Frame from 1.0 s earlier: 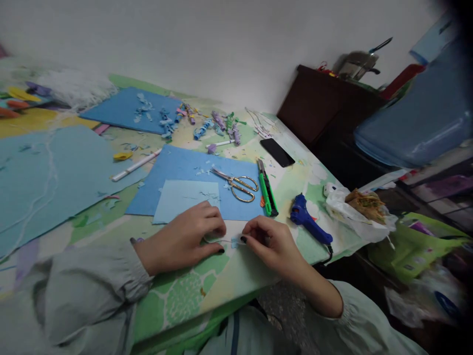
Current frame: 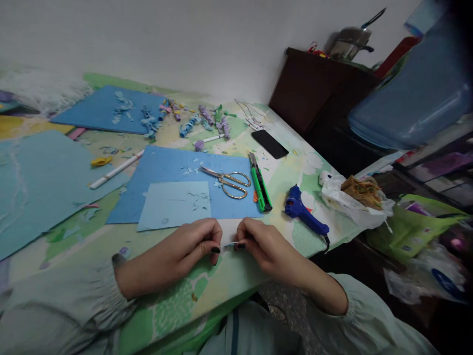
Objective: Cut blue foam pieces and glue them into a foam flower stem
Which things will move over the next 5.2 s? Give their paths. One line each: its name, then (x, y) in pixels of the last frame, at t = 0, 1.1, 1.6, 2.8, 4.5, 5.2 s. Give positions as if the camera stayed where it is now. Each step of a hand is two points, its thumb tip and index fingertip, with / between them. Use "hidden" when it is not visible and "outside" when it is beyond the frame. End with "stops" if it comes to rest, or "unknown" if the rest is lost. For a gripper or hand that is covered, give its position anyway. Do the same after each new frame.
white string with blue foam tassel: (229, 245) (226, 240) (229, 241) (216, 236) (205, 236) (209, 238)
small light blue foam petal piece: (228, 248) (228, 248) (231, 243) (216, 238) stops
left hand: (218, 239)/(215, 253) (224, 246)/(220, 239) (226, 241)/(222, 247) (196, 247)/(214, 238) (184, 231)/(187, 222) (197, 226)/(197, 234)
right hand: (246, 241)/(243, 247) (241, 240)/(235, 244) (243, 242)/(237, 245) (233, 237)/(220, 240) (229, 240)/(222, 246) (227, 240)/(221, 245)

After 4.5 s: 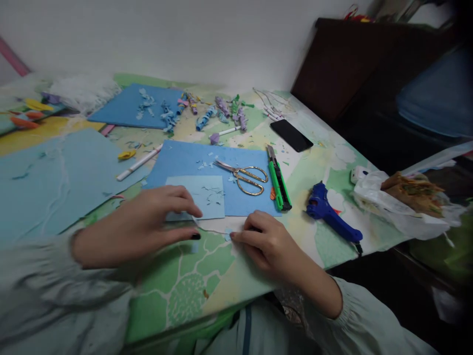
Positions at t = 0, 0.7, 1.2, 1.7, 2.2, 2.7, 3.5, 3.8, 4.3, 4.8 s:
white string with blue foam tassel: (218, 233) (224, 239) (219, 239) (216, 240) (226, 237) (219, 239) (234, 240) (231, 237) (231, 237) (231, 232)
left hand: (196, 226)/(199, 218) (209, 222)/(210, 230) unknown
right hand: (242, 238)/(235, 244) (241, 239)/(234, 243) (242, 239)/(234, 242) (241, 238)/(233, 241) (241, 238)/(232, 241) (240, 239)/(232, 240) (245, 236)/(234, 237) (245, 236)/(234, 237) (244, 236)/(235, 236) (329, 212)/(348, 195)

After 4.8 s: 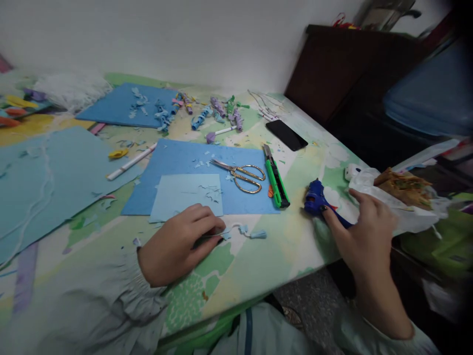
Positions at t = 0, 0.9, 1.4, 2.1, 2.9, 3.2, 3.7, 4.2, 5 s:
blue hot glue gun: (324, 205) (303, 253) (276, 261) (274, 262) (276, 265) (290, 274) (338, 211) (331, 211) (331, 211)
white string with blue foam tassel: (231, 230) (222, 235) (222, 235) (222, 235) (222, 235) (222, 235) (222, 235) (222, 235) (226, 234)
left hand: (218, 234)/(224, 233) (209, 232)/(215, 238) (211, 235)/(216, 240) (212, 234)/(222, 234) (212, 235)/(223, 237) (212, 234)/(223, 238) (213, 233)/(222, 233) (215, 234)/(226, 234) (215, 239)/(227, 239)
right hand: (326, 208)/(344, 191) (306, 275)/(283, 283) (285, 282)/(271, 290) (281, 283)/(272, 296) (283, 286)/(270, 290) (295, 299)/(275, 284) (332, 227)/(343, 211) (293, 212)/(286, 200) (237, 231)/(232, 235)

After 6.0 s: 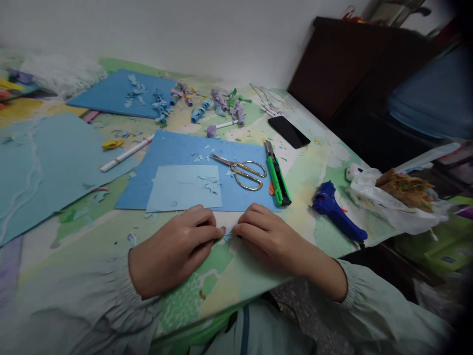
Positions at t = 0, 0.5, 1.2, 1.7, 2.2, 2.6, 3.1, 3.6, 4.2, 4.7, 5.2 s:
blue hot glue gun: (335, 211) (335, 211) (335, 211) (335, 211) (335, 211) (335, 211) (331, 206) (381, 206) (276, 257) stops
white string with blue foam tassel: (228, 233) (227, 233) (229, 233) (229, 233) (227, 233) (228, 234) (228, 237) (225, 241) (218, 239) stops
small light blue foam petal piece: (228, 236) (227, 236) (228, 235) (229, 235) (227, 235) (227, 237) (222, 241) (221, 243) (223, 239) stops
right hand: (243, 233)/(235, 237) (243, 239)/(236, 240) (244, 238)/(238, 240) (246, 236)/(236, 238) (244, 237)/(236, 237) (248, 236)/(235, 234) (323, 209)/(345, 195) (362, 223)/(357, 217) (280, 278)/(273, 284) (277, 279)/(279, 294) (277, 276)/(275, 290)

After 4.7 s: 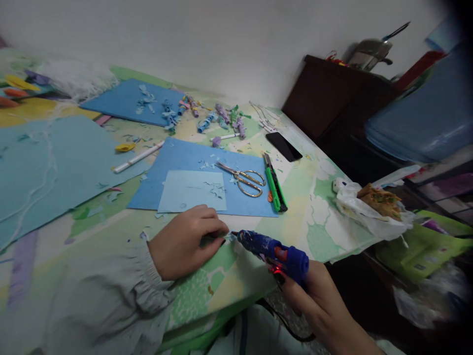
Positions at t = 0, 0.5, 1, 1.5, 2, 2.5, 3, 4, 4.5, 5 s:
blue hot glue gun: (277, 256) (276, 255) (278, 256) (278, 258) (280, 261) (298, 270) (312, 206) (314, 212) stops
tiny light blue foam cutout: hidden hidden hidden hidden hidden hidden hidden (235, 176) (241, 210) (232, 232)
right hand: (280, 272)/(280, 287) (279, 270)/(277, 284) (280, 273)/(282, 288) (279, 271)/(283, 290) (281, 277)/(279, 290) (297, 285)/(296, 303) (312, 216)/(320, 210) (238, 175)/(234, 179) (244, 213)/(243, 213) (243, 234)/(239, 239)

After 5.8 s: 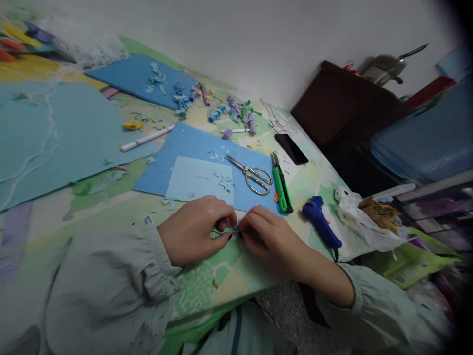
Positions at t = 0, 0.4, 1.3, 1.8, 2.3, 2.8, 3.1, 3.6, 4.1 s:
white string with blue foam tassel: (229, 232) (230, 232) (232, 232) (232, 232) (231, 232) (241, 230) (241, 227) (246, 185) (236, 155)
small light blue foam petal piece: (234, 233) (235, 233) (236, 234) (235, 233) (235, 233) (238, 232) (237, 230) (234, 188) hidden
tiny light blue foam cutout: (236, 228) (236, 228) (237, 229) (236, 228) (235, 229) (238, 228) (237, 226) (233, 186) hidden
right hand: (247, 231)/(243, 236) (248, 233)/(243, 235) (250, 231)/(242, 233) (247, 229)/(242, 233) (245, 229)/(241, 233) (257, 224)/(252, 222) (254, 233)/(250, 234) (260, 182)/(262, 183) (247, 168)/(241, 160)

